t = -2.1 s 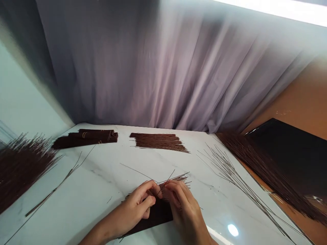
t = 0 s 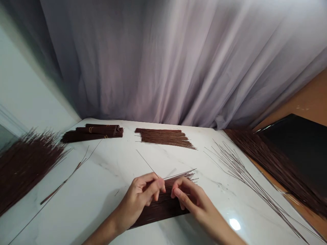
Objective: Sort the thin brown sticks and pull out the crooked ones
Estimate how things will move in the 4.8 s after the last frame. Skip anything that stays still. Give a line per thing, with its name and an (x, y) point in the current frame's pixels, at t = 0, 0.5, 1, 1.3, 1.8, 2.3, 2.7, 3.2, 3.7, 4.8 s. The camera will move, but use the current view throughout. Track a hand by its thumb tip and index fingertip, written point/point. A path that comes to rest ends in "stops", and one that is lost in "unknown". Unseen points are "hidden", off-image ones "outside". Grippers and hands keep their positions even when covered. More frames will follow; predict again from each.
thin brown stick: (152, 169) (157, 174) (157, 175) (161, 177) (154, 175) (153, 187) (151, 181) (144, 175) (147, 176) (172, 177)
left hand: (165, 181)/(165, 196) (168, 186)/(166, 203) (168, 185)/(165, 202) (173, 195)/(166, 215) (165, 179)/(170, 197) (172, 197)/(166, 205) (169, 193)/(163, 201) (169, 185)/(160, 193) (170, 192)/(163, 200) (168, 186)/(164, 194)
right hand: (176, 188)/(175, 195) (181, 204)/(181, 213) (185, 202)/(186, 214) (185, 183)/(182, 194) (184, 196)/(185, 205) (196, 185)/(190, 191) (192, 185)/(184, 185) (187, 173)/(178, 166) (174, 191)/(157, 181) (201, 181)/(203, 199)

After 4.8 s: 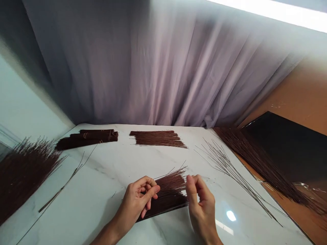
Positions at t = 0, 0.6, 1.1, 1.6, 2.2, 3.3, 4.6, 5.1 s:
thin brown stick: hidden hidden hidden (169, 175) (182, 156) (149, 169) (146, 168) (144, 170)
left hand: (161, 184)/(158, 191) (153, 177)/(153, 177) (167, 207)/(161, 179) (163, 204)/(161, 181) (161, 203)/(161, 182) (142, 173)/(148, 179) (146, 167)/(148, 174) (145, 168)/(148, 177)
right hand: (188, 178)/(190, 193) (179, 173)/(178, 182) (217, 163)/(216, 160) (189, 169)/(187, 173) (209, 164)/(204, 163) (161, 141)/(163, 138) (164, 179)/(163, 181) (164, 181)/(162, 183)

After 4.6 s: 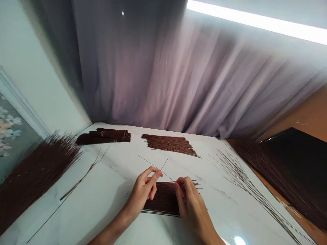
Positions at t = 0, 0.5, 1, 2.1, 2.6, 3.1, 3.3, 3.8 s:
thin brown stick: (160, 171) (158, 173) (159, 173) (161, 173) (162, 174) (169, 181) (173, 184) (164, 179)
thin brown stick: (157, 167) (155, 169) (154, 167) (152, 168) (153, 168) (160, 175) (160, 174) (156, 170)
left hand: (161, 170)/(161, 177) (160, 171)/(162, 180) (160, 170)/(160, 180) (163, 172)/(165, 183) (164, 174)/(164, 185) (171, 185)/(168, 202) (169, 184)/(167, 200) (165, 177)/(163, 191)
right hand: (178, 184)/(176, 186) (178, 187)/(176, 188) (178, 189)/(174, 188) (178, 188)/(175, 189) (177, 188)/(175, 194) (180, 185)/(174, 190) (179, 200)/(176, 208) (180, 194)/(174, 196)

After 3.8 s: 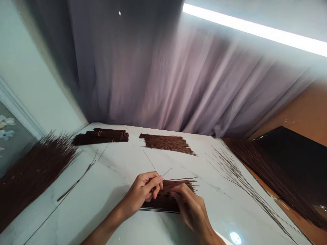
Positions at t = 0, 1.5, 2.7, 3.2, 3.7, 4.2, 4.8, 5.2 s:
thin brown stick: (162, 177) hidden hidden hidden (160, 176) (235, 169) hidden hidden
left hand: (163, 175)/(161, 188) (168, 183)/(166, 191) (164, 185)/(163, 194) (168, 185)/(164, 194) (161, 175)/(161, 181) (162, 181)/(167, 182) (164, 177)/(166, 182) (160, 178)/(166, 181)
right hand: (178, 191)/(172, 193) (180, 188)/(175, 192) (182, 180)/(173, 183) (188, 183)/(179, 177) (152, 204)/(151, 201) (235, 170)/(234, 172) (179, 152)/(178, 147) (172, 145)/(173, 143)

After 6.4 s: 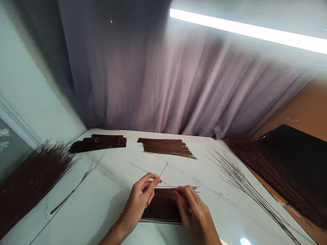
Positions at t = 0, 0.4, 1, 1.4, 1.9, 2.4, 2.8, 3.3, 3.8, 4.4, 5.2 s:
thin brown stick: (158, 178) (157, 178) (160, 182) (167, 183) (173, 189) (169, 187) (166, 186) (169, 188) (166, 188) hidden hidden
thin brown stick: (151, 174) (151, 175) (149, 173) (153, 174) (159, 180) (162, 186) (150, 177) (151, 179) (144, 180) (148, 182) hidden
left hand: (160, 178)/(160, 184) (158, 178)/(159, 187) (161, 183)/(162, 194) (166, 186)/(166, 199) (169, 193)/(165, 209) (172, 204)/(166, 220) (162, 188)/(162, 202) (163, 188)/(165, 203) (164, 192)/(160, 199) (168, 198)/(162, 205) (172, 204)/(166, 211)
right hand: (178, 195)/(175, 196) (175, 197)/(171, 198) (175, 194)/(175, 201) (186, 202)/(177, 202) (185, 194)/(178, 199) (181, 185)/(180, 194) (174, 198)/(175, 209) (177, 200)/(181, 211) (186, 192)/(183, 197) (194, 187)/(187, 181) (188, 191)/(179, 192)

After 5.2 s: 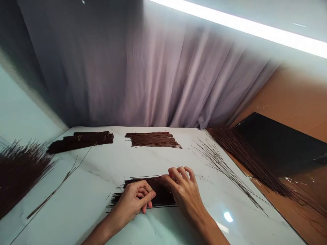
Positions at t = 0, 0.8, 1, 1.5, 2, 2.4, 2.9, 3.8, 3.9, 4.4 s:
thin brown stick: hidden hidden hidden (161, 177) (144, 172) hidden hidden hidden hidden hidden
left hand: (157, 191)/(152, 198) (154, 190)/(150, 199) (154, 193)/(151, 202) (152, 189)/(149, 199) (144, 171)/(145, 179) (151, 181)/(154, 180) (150, 180)/(154, 182) (145, 181)/(149, 186) (144, 181)/(148, 186) (137, 180)/(149, 181)
right hand: (172, 177)/(164, 179) (180, 173)/(179, 169) (181, 172)/(181, 166) (203, 158)/(194, 166) (146, 199)/(144, 192) (180, 172)/(178, 173) (206, 162)/(203, 161) (165, 167)/(164, 170) (168, 164)/(164, 168) (158, 154)/(156, 156)

